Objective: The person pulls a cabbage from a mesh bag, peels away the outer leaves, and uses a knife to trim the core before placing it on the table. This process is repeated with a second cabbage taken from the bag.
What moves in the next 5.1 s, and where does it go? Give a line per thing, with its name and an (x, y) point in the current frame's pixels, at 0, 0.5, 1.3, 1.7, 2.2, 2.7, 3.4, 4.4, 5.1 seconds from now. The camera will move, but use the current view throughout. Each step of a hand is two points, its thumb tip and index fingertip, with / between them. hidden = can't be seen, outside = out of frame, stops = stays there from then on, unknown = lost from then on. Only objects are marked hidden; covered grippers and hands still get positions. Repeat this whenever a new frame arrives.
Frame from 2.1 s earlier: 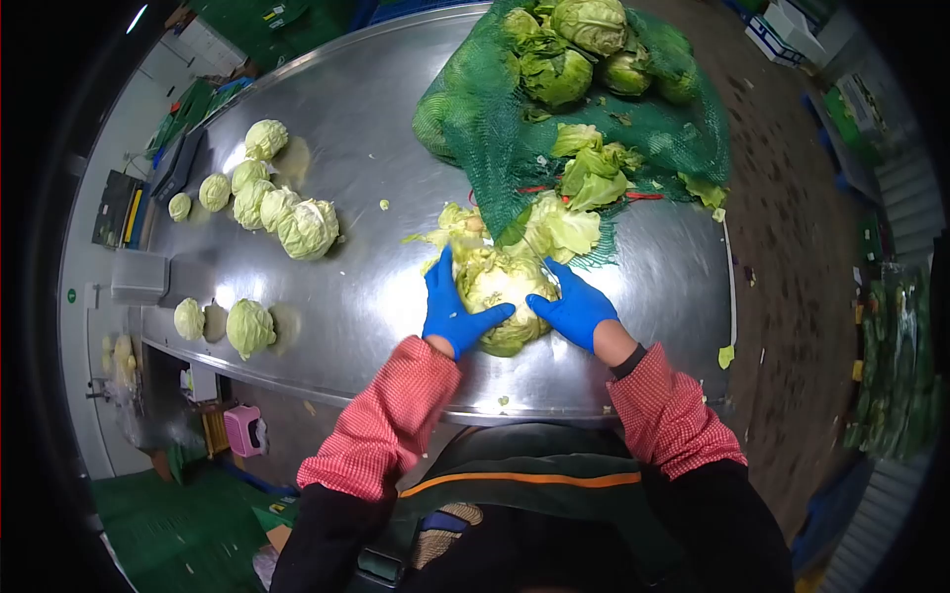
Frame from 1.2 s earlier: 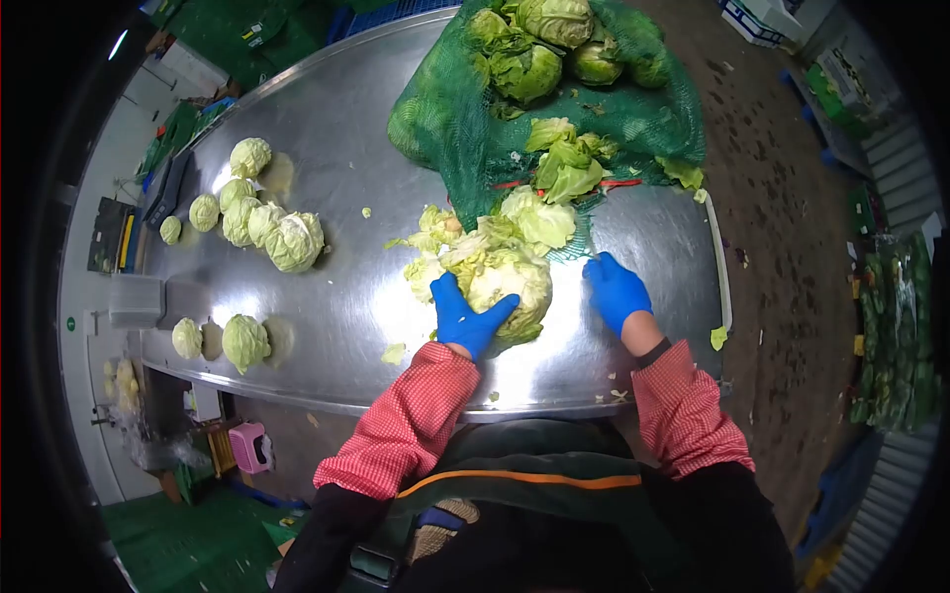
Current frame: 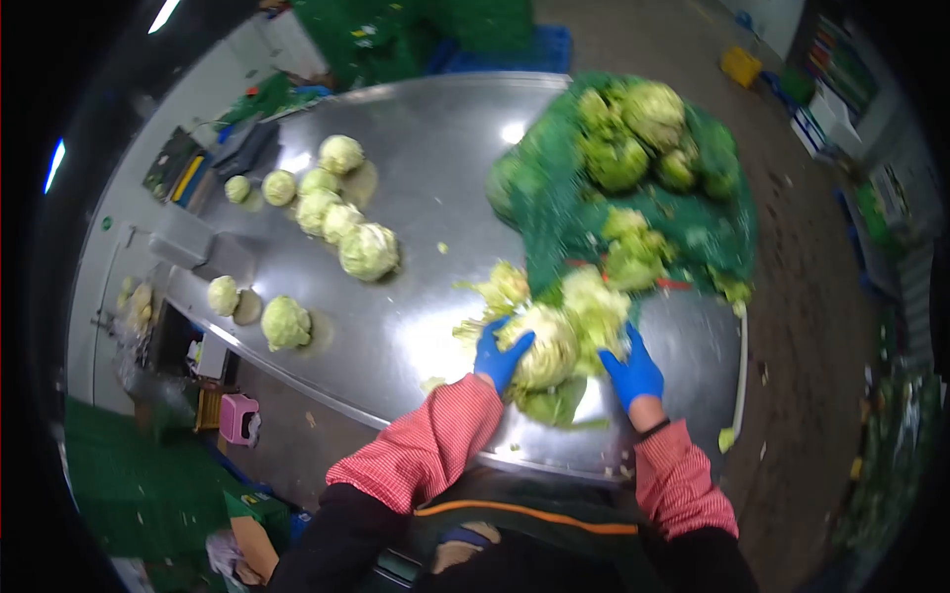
pale green cabbage: (539, 345) (579, 358) (602, 355) (590, 365) (599, 355) (630, 357) (626, 364) (579, 334) (589, 371)
small kitchen knife: hidden hidden hidden hidden (654, 340) hidden hidden (641, 330) (604, 362)
left hand: (527, 338)/(502, 320) (581, 375)/(571, 309) (603, 388)/(599, 315) (582, 395)/(576, 322) (605, 381)/(583, 313) (621, 391)/(619, 317) (625, 398)/(611, 325) (537, 310)/(579, 311) (593, 399)/(575, 331)
right hand: (603, 355)/(629, 330) (608, 381)/(616, 365) (630, 334)/(643, 329) (606, 370)/(622, 347) (655, 367)/(666, 357) (641, 405)/(645, 404) (654, 371)/(669, 368) (631, 358)/(656, 323) (615, 394)/(620, 395)

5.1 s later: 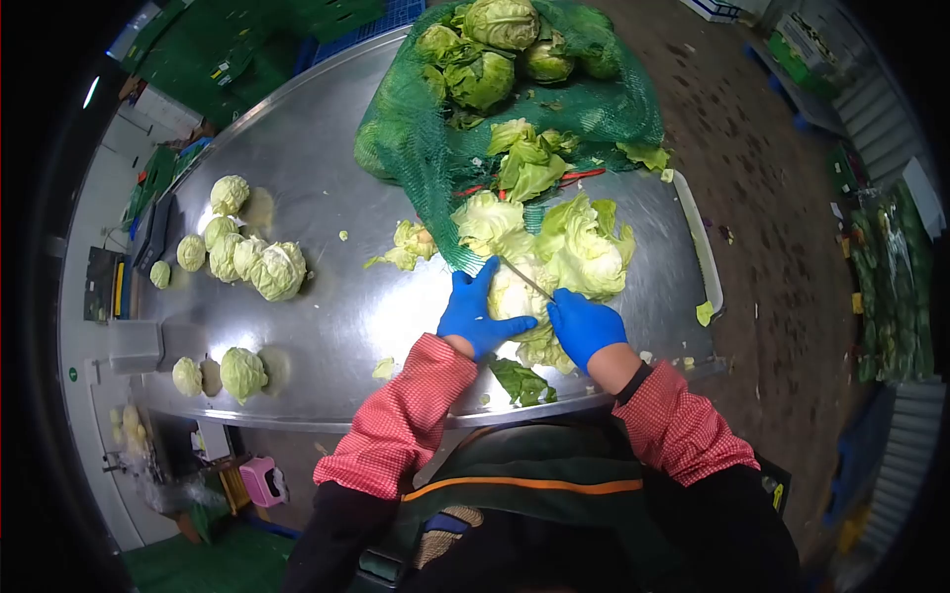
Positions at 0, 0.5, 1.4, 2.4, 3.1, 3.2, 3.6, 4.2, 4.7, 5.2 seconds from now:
pale green cabbage: (515, 295) (538, 280) (511, 311) (534, 308) (520, 327) (520, 322) (498, 335) (490, 308) (498, 295) (493, 317)
small kitchen knife: (528, 280) (547, 280) (566, 256) hidden (555, 255) (556, 256) (562, 266) hidden hidden hidden
left hand: (531, 323)/(486, 260) (560, 305)/(507, 248) (526, 349)/(481, 283) (541, 350)/(505, 271) (537, 335)/(507, 287) (535, 335)/(508, 284) (499, 337)/(483, 298) (496, 331)/(452, 269) (514, 311)/(464, 268) (512, 349)/(471, 286)
right hand: (553, 309)/(561, 307) (578, 314)/(582, 311) (554, 273)/(567, 265) (582, 285)/(594, 270) (543, 281)/(555, 261) (537, 296)/(549, 269) (560, 278)/(564, 274) (505, 311)/(508, 270) (545, 298)/(546, 294) (522, 278)/(530, 262)

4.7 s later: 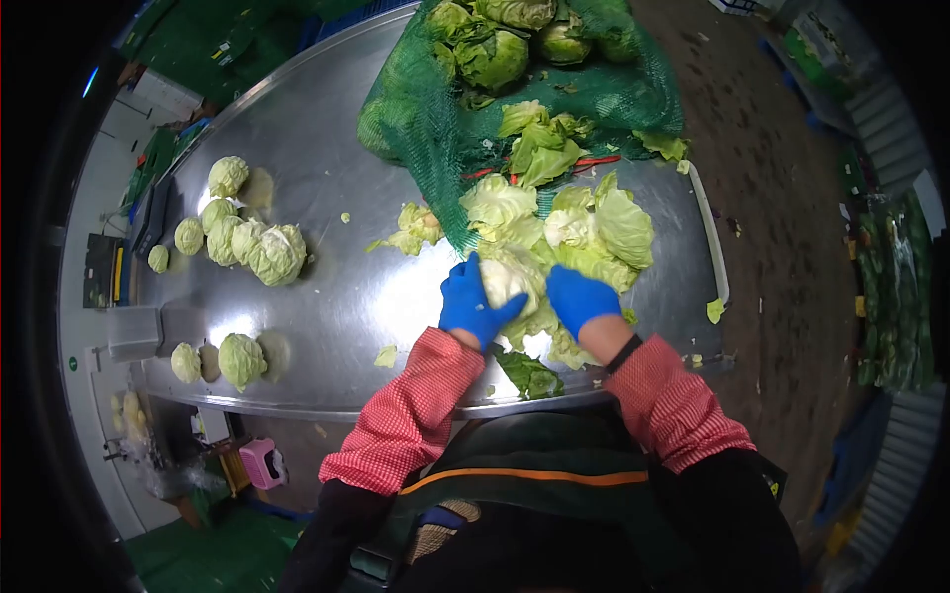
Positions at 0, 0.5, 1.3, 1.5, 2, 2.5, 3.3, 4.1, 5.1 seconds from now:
pale green cabbage: (508, 285) (502, 308) (459, 297) (463, 296) (463, 297) (469, 285) (501, 289) (456, 296) (448, 287)
small kitchen knife: hidden hidden (504, 292) (477, 266) (490, 247) (493, 246) (517, 279) hidden (528, 290)
left hand: (524, 302)/(472, 255) (521, 342)/(480, 275) (397, 279)/(451, 259) (411, 285)/(464, 263) (413, 290)/(463, 266) (424, 280)/(450, 262) (525, 307)/(469, 259) (452, 300)/(426, 274) (398, 279)/(447, 258)
right hand: (556, 290)/(557, 285) (532, 268)/(541, 251) (474, 331)/(495, 252) (501, 307)/(500, 289) (495, 307)/(502, 289) (492, 305)/(508, 227) (543, 305)/(552, 302) (528, 268)/(536, 256) (500, 304)/(508, 261)

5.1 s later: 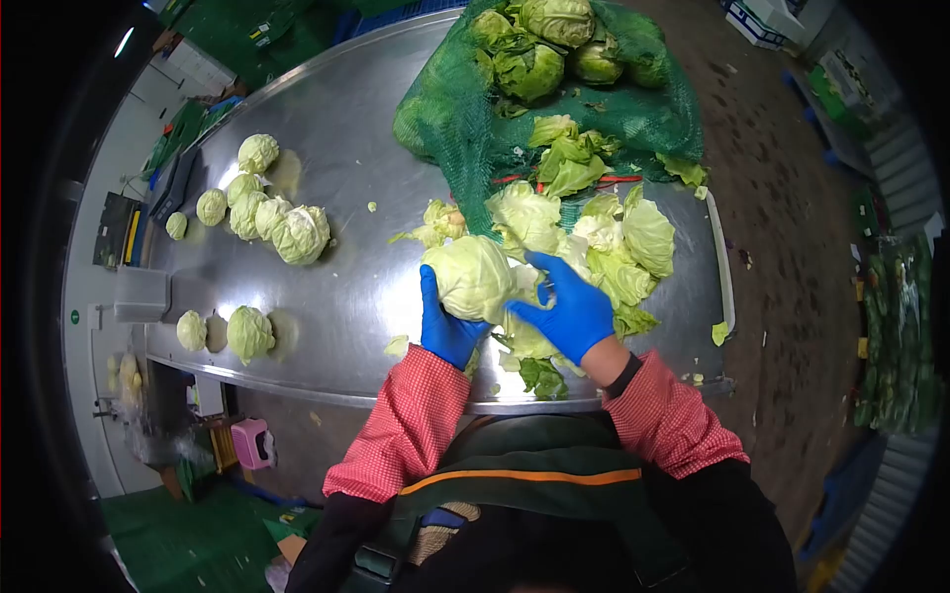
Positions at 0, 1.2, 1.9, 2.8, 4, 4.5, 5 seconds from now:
pale green cabbage: (469, 280) (483, 287) (479, 284) (488, 294) (491, 284) (512, 266) (498, 279)
small kitchen knife: (546, 289) (541, 283) (550, 242) (524, 238) (522, 264) (531, 258) (516, 245)
left hand: (423, 266)/(471, 254) (451, 281)/(466, 268) (421, 275)/(477, 261) (422, 279)/(471, 253) (507, 312)/(459, 259) (537, 284)/(489, 242) (517, 304)/(470, 256)
right hand: (518, 300)/(530, 260) (523, 298)/(539, 278) (536, 281)/(552, 277) (529, 267)/(529, 262) (534, 277)/(544, 275) (558, 284)/(561, 283) (528, 254)/(541, 237)

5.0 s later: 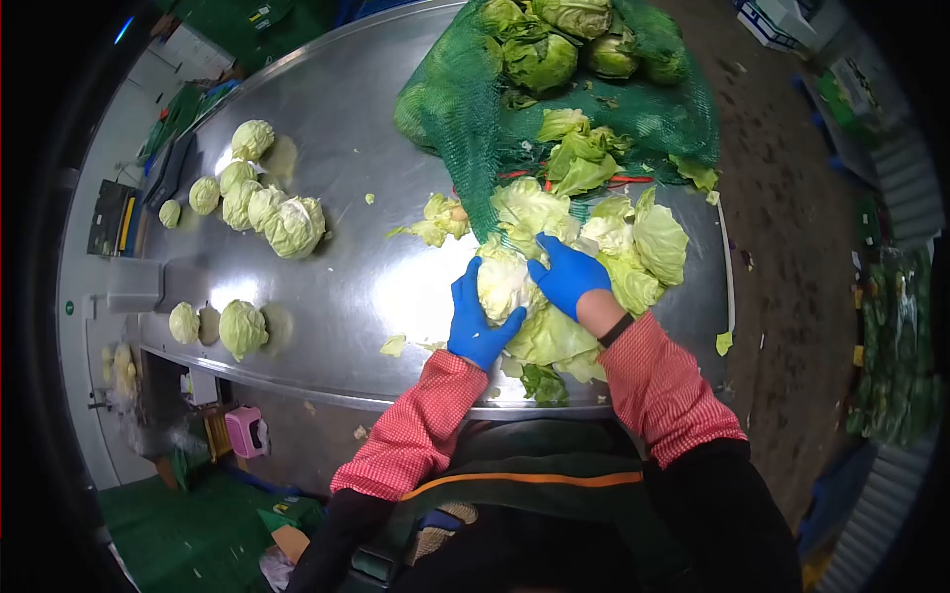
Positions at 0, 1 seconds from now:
left hand: (522, 310)/(474, 259) (506, 321)/(464, 267)
right hand: (536, 258)/(549, 240) (522, 275)/(531, 245)

